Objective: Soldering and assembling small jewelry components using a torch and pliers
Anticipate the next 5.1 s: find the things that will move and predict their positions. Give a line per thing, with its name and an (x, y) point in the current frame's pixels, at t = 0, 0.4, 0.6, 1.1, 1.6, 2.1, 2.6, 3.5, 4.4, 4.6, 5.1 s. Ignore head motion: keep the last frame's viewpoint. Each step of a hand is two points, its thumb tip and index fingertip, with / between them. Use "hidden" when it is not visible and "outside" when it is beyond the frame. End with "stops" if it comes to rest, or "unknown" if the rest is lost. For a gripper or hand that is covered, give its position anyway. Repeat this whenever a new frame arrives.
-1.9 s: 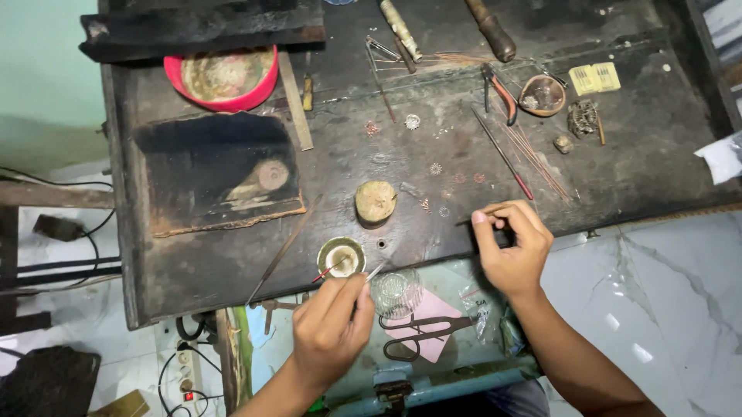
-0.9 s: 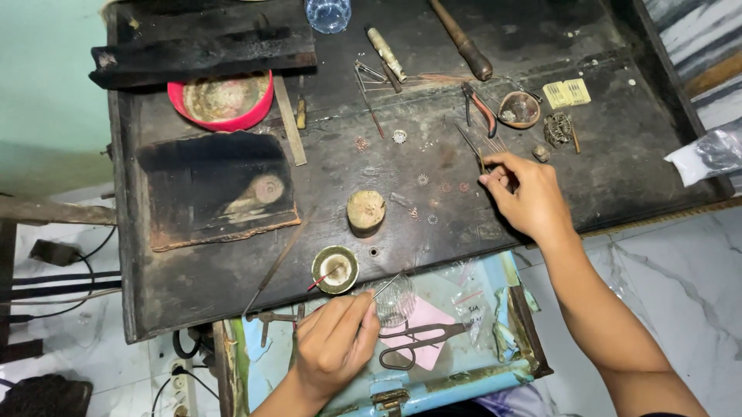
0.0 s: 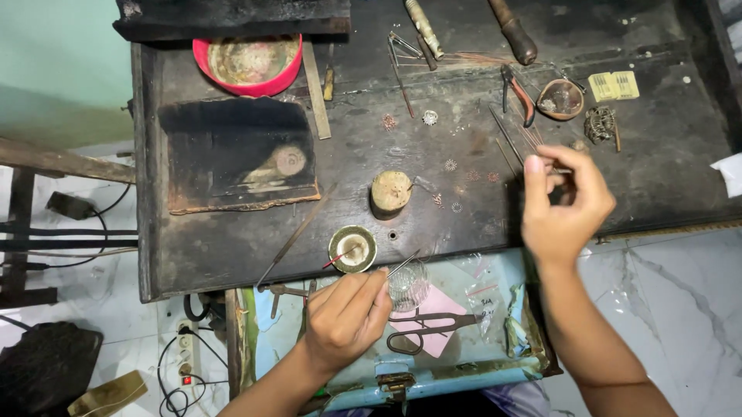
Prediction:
metal tweezers: (399, 266) (401, 275) (404, 282) (398, 287) (395, 276) (355, 258) (353, 253) (347, 253) (340, 251) stops
small plastic bag with black writing: (483, 301) (483, 301) (483, 301) (483, 301) (483, 301) (483, 301) (483, 301) (470, 296) (454, 289) stops
left hand: (380, 284)/(385, 272) (382, 290)/(387, 276) (386, 296)/(390, 283) (387, 298)/(391, 283) (380, 286)/(382, 277) (356, 268)/(362, 264) (342, 260)/(347, 260) (336, 259)/(340, 257) (325, 259)/(331, 257) stops
right hand: (536, 160)/(541, 152) (504, 241)/(442, 214) (497, 244)/(416, 228) (497, 234)/(430, 220) (498, 260)/(496, 266) (491, 288)/(493, 248) (487, 295)/(480, 278) (486, 285)/(482, 275) (387, 326)/(376, 311) (385, 313)/(380, 302) (384, 306)/(372, 294)

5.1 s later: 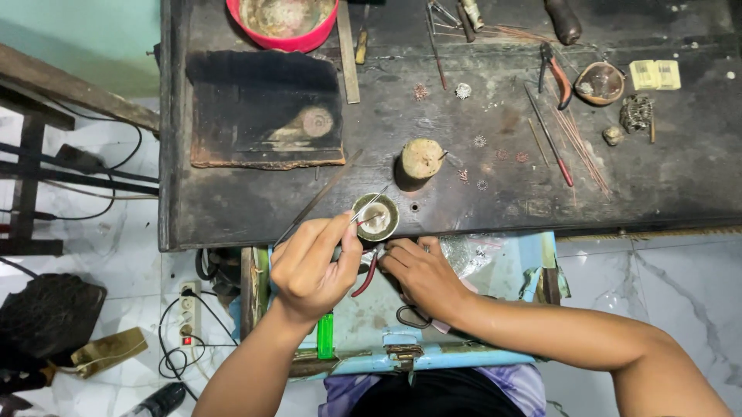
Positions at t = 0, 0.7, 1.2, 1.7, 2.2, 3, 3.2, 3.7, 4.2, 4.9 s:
metal tweezers: (365, 207) (374, 215) (434, 229) (432, 222) (428, 218) (440, 226) (442, 227) (442, 228) (442, 230) (412, 235)
clear plastic zip bag: hidden (460, 247) (455, 221) (451, 229) (449, 230) (463, 241) (463, 241) (465, 240) (462, 237) (440, 246)
left hand: (347, 218)/(354, 217) (368, 228)/(372, 218) (415, 243)/(422, 228) (414, 237)/(418, 222) (408, 235)/(414, 220) (420, 242)/(424, 233) (422, 245)/(427, 230) (422, 245)/(428, 228) (421, 243)/(427, 228) (430, 247)/(428, 226)
right hand: (395, 276)/(384, 263) (473, 231)/(478, 198) (478, 217)/(487, 193) (480, 219)/(488, 196) (477, 224)/(485, 201) (449, 238)/(466, 218) (449, 239)/(467, 212) (454, 236)/(472, 209) (456, 234)/(472, 209) (446, 250)/(452, 232)

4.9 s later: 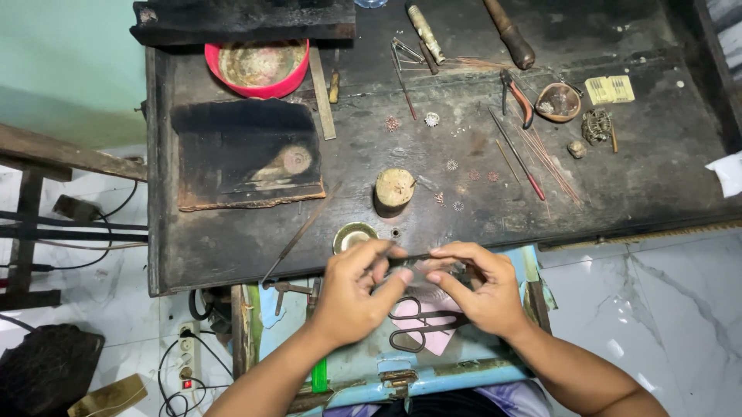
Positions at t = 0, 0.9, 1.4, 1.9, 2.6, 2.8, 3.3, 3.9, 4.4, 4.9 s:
metal tweezers: (392, 262) (380, 256) (390, 272) (392, 274) (359, 320) (362, 335) (354, 325) (352, 337) (351, 347) (351, 347)
clear plastic zip bag: (420, 271) (419, 267) (422, 269) (421, 271) (520, 233) (522, 231) (458, 294) (394, 319) stops
left hand: (410, 272)/(407, 252) (395, 269)/(396, 267) (408, 284)/(411, 281) (408, 282)/(411, 279) (349, 334)/(354, 329) (344, 347)/(343, 341) (334, 342)/(334, 332) (329, 344)/(326, 333) (335, 324)/(332, 317) (338, 309)/(343, 293)
right hand: (429, 273)/(432, 255) (431, 267)/(438, 250) (422, 281)/(421, 281) (430, 277)/(426, 282) (517, 232)/(520, 224) (517, 230)/(517, 226) (454, 287)/(445, 272) (445, 265)/(447, 248) (432, 241)/(426, 228) (424, 235)/(423, 226)

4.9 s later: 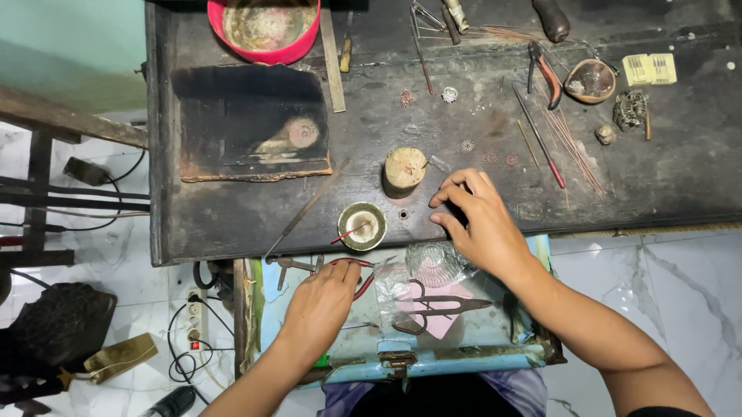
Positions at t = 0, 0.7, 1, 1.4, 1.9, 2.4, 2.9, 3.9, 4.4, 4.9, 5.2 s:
red-handled cutting pliers: (366, 269) (369, 262) (372, 291) (401, 296) (402, 241) (398, 235) (399, 234) (403, 236) (398, 247) stops
tiny metal jewelry piece: hidden (433, 213) (439, 202) (444, 165) (434, 207) (424, 217) (424, 216) (427, 222) (417, 243) stops
left hand: (344, 287)/(349, 271) (370, 290)/(361, 270) (359, 293)/(360, 288) (378, 318)/(418, 279) (409, 250)/(422, 243) (405, 245)/(420, 234) (404, 245)/(421, 232) (405, 249)/(424, 230) (401, 256)/(407, 252) stops
right hand: (437, 216)/(435, 207) (437, 217)/(442, 212) (449, 206)/(442, 198) (460, 174)/(469, 156) (451, 213)/(459, 184) (437, 222)/(442, 205) (435, 219)/(441, 199) (433, 227)/(433, 209) (424, 254)/(431, 219) (425, 249)/(433, 235) (424, 254)/(433, 235)

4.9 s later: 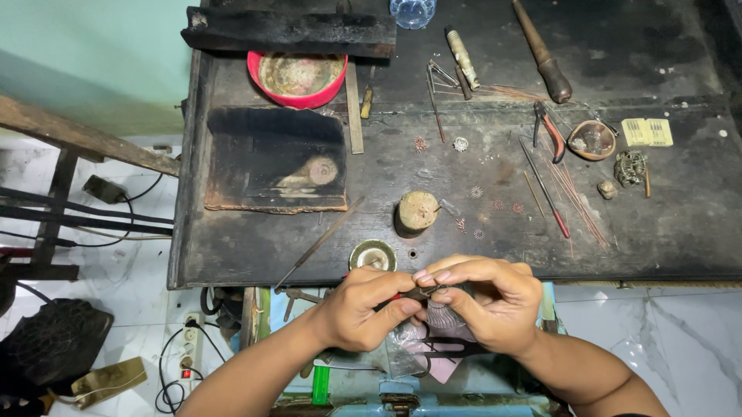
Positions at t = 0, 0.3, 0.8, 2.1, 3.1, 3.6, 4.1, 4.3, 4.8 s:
red-handled cutting pliers: (412, 294) (410, 296) (410, 298) (408, 297) (409, 291) (411, 292) (409, 297) (402, 287) (398, 284)
tiny metal jewelry piece: (431, 291) (429, 293) (430, 295) (429, 294) (427, 288) (426, 290) (428, 307) (424, 320) (425, 323)
left hand: (413, 304)/(425, 297) (414, 305)/(421, 299) (415, 307)/(417, 303) (415, 307)/(412, 303) (414, 300)/(424, 284) (421, 300)/(427, 289) (415, 290)/(423, 279) (418, 290)/(416, 285) (416, 287)/(417, 277)
right hand: (435, 296)/(444, 283) (434, 301)/(444, 283) (434, 302)/(444, 288) (435, 297)/(440, 287) (434, 296)/(450, 278) (432, 297)/(448, 282) (434, 312)/(434, 297) (425, 329)/(429, 301) (431, 327)/(435, 317)

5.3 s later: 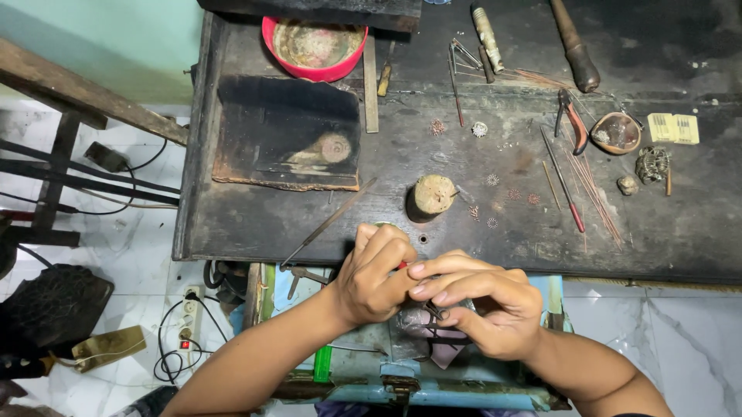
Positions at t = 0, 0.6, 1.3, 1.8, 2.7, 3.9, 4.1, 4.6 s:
red-handled cutting pliers: (408, 276) (407, 275) (407, 274) (407, 276) (410, 272) (388, 263) stops
left hand: (426, 272)/(421, 272) (424, 273)/(416, 278) (423, 271)/(423, 269) (424, 271)/(423, 271) (428, 274)/(429, 266) (411, 272)/(423, 286) (406, 271)/(420, 287) (407, 271)/(416, 287)
right hand: (440, 318)/(443, 304) (439, 315)/(442, 309) (441, 314)/(443, 307) (439, 315)/(443, 310) (442, 313)/(446, 307) (443, 276)/(457, 262) (441, 279)/(454, 261) (443, 282)/(441, 257)

